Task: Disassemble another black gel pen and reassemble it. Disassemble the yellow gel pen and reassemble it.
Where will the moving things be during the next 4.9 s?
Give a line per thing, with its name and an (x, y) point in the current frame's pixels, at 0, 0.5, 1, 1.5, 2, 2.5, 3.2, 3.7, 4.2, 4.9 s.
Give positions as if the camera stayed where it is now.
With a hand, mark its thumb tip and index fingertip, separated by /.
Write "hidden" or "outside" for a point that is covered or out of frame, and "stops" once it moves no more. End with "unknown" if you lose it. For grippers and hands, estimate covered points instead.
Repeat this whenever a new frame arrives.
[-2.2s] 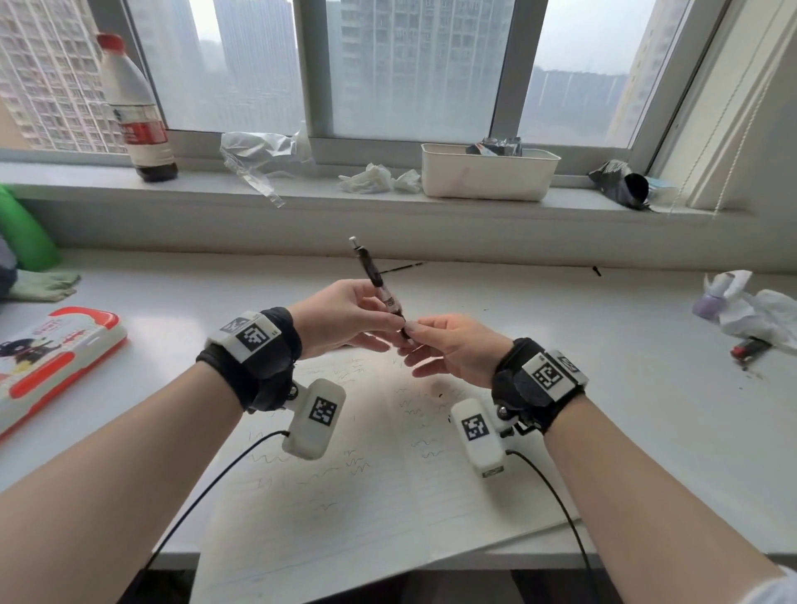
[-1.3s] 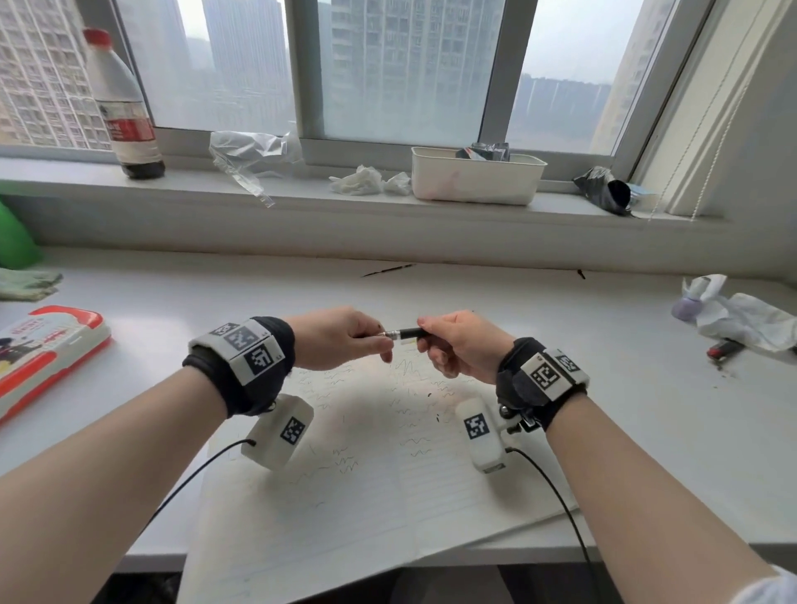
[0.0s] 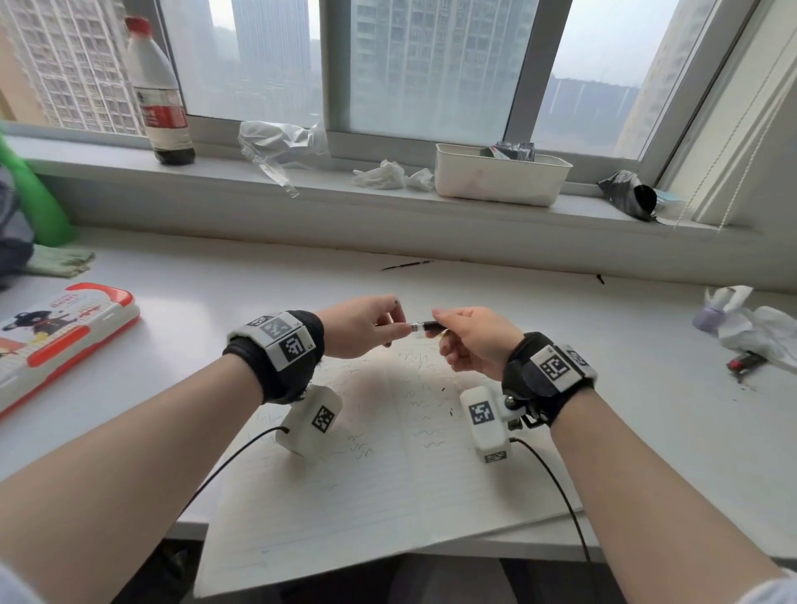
black and clear pen barrel: (411, 328) (413, 344) (385, 353) (356, 362) stops
black pen grip section: (433, 326) (441, 344) (494, 353) (492, 350) (505, 375) stops
nearly empty yellowish pen refill: hidden hidden (438, 356) (427, 352) (440, 346) (463, 309) (458, 315) (453, 316) stops
black ink refill with yellow end: hidden hidden (445, 334) (445, 334) (445, 334) (445, 334) (456, 331) (439, 315) (433, 320) (441, 321)
left hand: (412, 325)/(404, 329) (405, 341)/(408, 339) (411, 366)/(411, 354) (404, 358)/(400, 356) (425, 351)/(423, 350) (419, 317)/(426, 326) (433, 332)/(422, 336) (416, 313)/(415, 317) (408, 322)/(408, 327) (419, 321)/(417, 329)
right hand: (428, 317)/(424, 333) (436, 332)/(429, 341) (482, 347)/(470, 352) (479, 353)/(480, 346) (452, 340)/(450, 336) (488, 313)/(489, 305) (484, 321)/(484, 312) (471, 315)/(465, 314) (486, 320)/(464, 312) (468, 318)/(464, 317)

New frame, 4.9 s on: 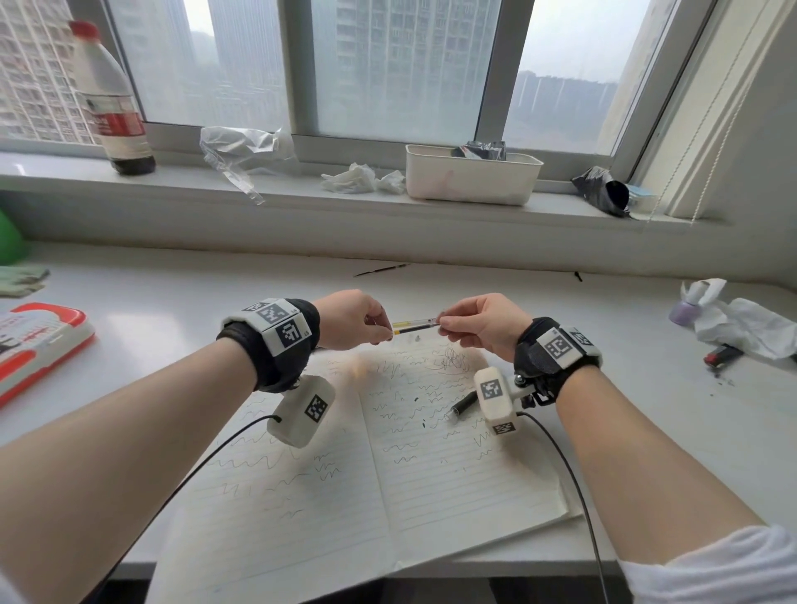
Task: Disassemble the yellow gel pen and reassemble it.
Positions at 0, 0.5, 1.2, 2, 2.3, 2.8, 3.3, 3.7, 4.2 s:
black pen grip section: (463, 405) (463, 405) (463, 405) (415, 388) (410, 383) (405, 379) (395, 386) (416, 380) (416, 385)
black ink refill with yellow end: (412, 329) (395, 333) (385, 350) (363, 359) (366, 359) (379, 349) (388, 342) (400, 330) (399, 336)
left hand: (390, 329)/(389, 337) (371, 337)/(366, 340) (358, 354)/(355, 358) (338, 364)/(334, 369) (340, 363)/(337, 367) (359, 351)/(355, 356) (381, 338)/(378, 341) (343, 330)/(360, 320) (361, 335)/(363, 322)
right hand: (442, 323)/(438, 323) (451, 327)/(449, 326) (454, 372)/(437, 351) (441, 355)/(436, 354) (437, 351)/(431, 349) (427, 349)/(424, 335) (413, 356)/(403, 348) (422, 355)/(410, 347) (426, 354)/(414, 347)

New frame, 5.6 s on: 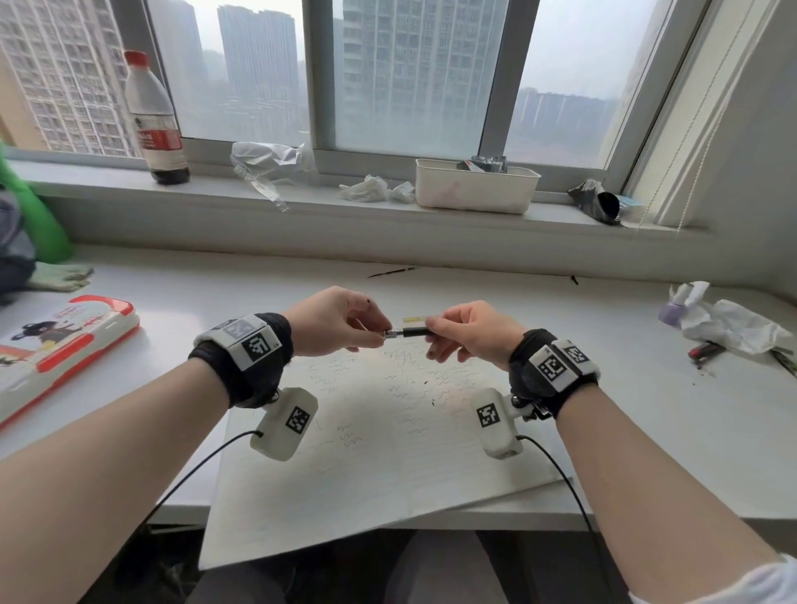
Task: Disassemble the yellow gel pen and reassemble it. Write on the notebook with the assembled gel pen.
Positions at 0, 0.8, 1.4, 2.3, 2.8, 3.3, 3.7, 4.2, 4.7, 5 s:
black and clear pen barrel: (389, 334) (392, 336) (363, 284) (497, 307) (512, 360) (514, 366) (515, 356) (507, 353) (409, 265) (358, 248)
black pen grip section: (416, 331) (411, 335) (408, 311) (444, 360) (451, 406) (451, 415) (463, 413) (460, 419) (392, 318) (356, 293)
left hand: (382, 339)/(389, 332) (386, 343)/(393, 333) (386, 288)/(371, 283) (368, 386)/(370, 366) (353, 416)/(368, 376) (345, 415)/(365, 376) (345, 413)/(365, 374) (345, 411)/(366, 373) (383, 231)/(406, 261) (360, 216)/(366, 247)
right hand: (425, 321)/(426, 339) (417, 331)/(416, 340) (411, 317)/(404, 320) (435, 351)/(441, 358) (440, 404)/(450, 404) (441, 405)/(453, 410) (455, 404)/(463, 407) (452, 408)/(459, 411) (383, 324)/(382, 326) (349, 299)/(350, 304)

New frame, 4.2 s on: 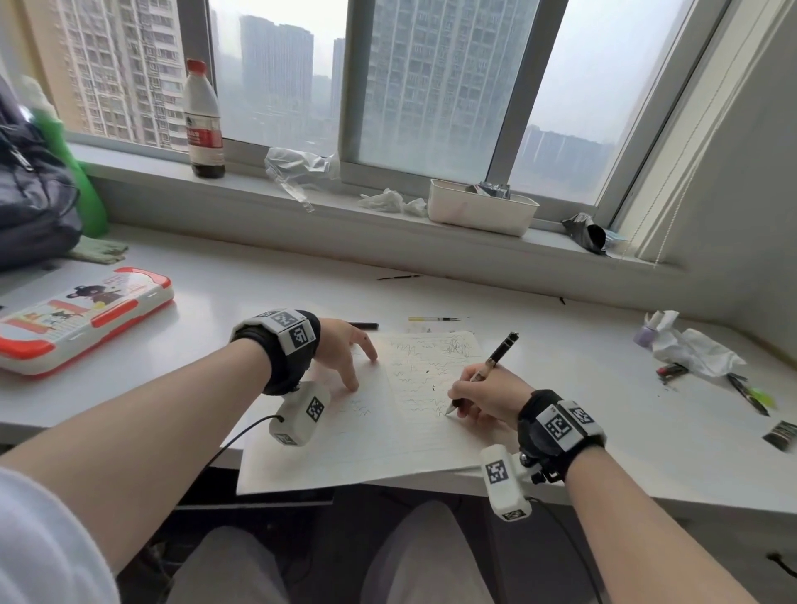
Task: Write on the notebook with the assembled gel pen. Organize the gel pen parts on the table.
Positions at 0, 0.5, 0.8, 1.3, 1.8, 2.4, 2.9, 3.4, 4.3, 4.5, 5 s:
black and clear pen barrel: (501, 350) (422, 267) (380, 249) (337, 286) (325, 325) (320, 327) (320, 327) hidden hidden hidden hidden
black pen grip section: (457, 402) (406, 310) (378, 284) (363, 286) (357, 316) (363, 315) (363, 315) hidden hidden hidden hidden
thin black pen refill: (398, 276) (398, 276) (398, 276) (398, 276) (398, 276) (405, 275) (437, 301) (436, 315) (431, 315) stops
left hand: (358, 387)/(376, 358) (410, 233)/(424, 261) (389, 220)/(391, 246) (327, 284)/(330, 281) (323, 317)/(319, 316) (395, 278)/(382, 280) (424, 301)/(416, 304) (428, 319)/(419, 320) stops
right hand: (450, 393)/(456, 395) (398, 314)/(396, 316) (369, 291)/(369, 296) (366, 296)/(366, 289) (361, 314)/(361, 312) (472, 298)/(472, 298) (479, 309)/(479, 309) (450, 328)/(453, 323) (474, 311)/(471, 308) (472, 310)/(470, 308) (467, 304)/(467, 301)

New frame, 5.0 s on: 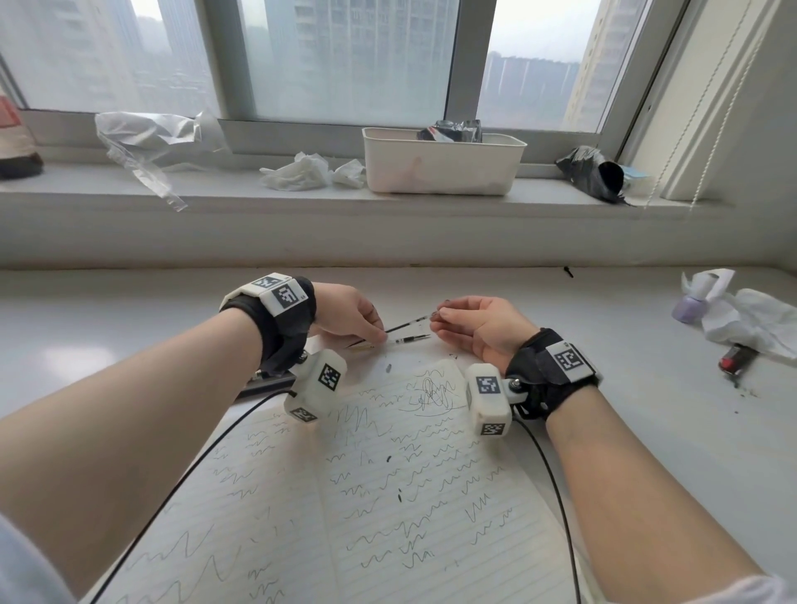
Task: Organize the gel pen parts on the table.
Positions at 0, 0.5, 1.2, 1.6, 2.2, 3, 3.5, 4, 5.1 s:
nearly empty yellowish pen refill: (397, 341) (397, 341) hidden hidden (387, 328) (386, 321) (385, 319) (392, 322) (395, 337)
thin black pen refill: (392, 329) (391, 332) (382, 343) (378, 342) (375, 349) (375, 336) (376, 335) (383, 334) (388, 334)
left hand: (383, 340)/(374, 343) (385, 338)/(376, 340) (378, 352)/(372, 349) (374, 349)/(369, 349) (370, 338)/(361, 348) (368, 335)/(363, 342) (366, 332)/(362, 341) (370, 336)/(366, 345) (379, 343)/(373, 337)
right hand: (440, 315)/(440, 310) (430, 316)/(433, 315) (378, 368)/(393, 365) (388, 372)/(394, 367) (432, 347)/(430, 345) (394, 352)/(401, 339) (411, 331)/(416, 329) (428, 307)/(423, 304) (426, 337)/(426, 333)

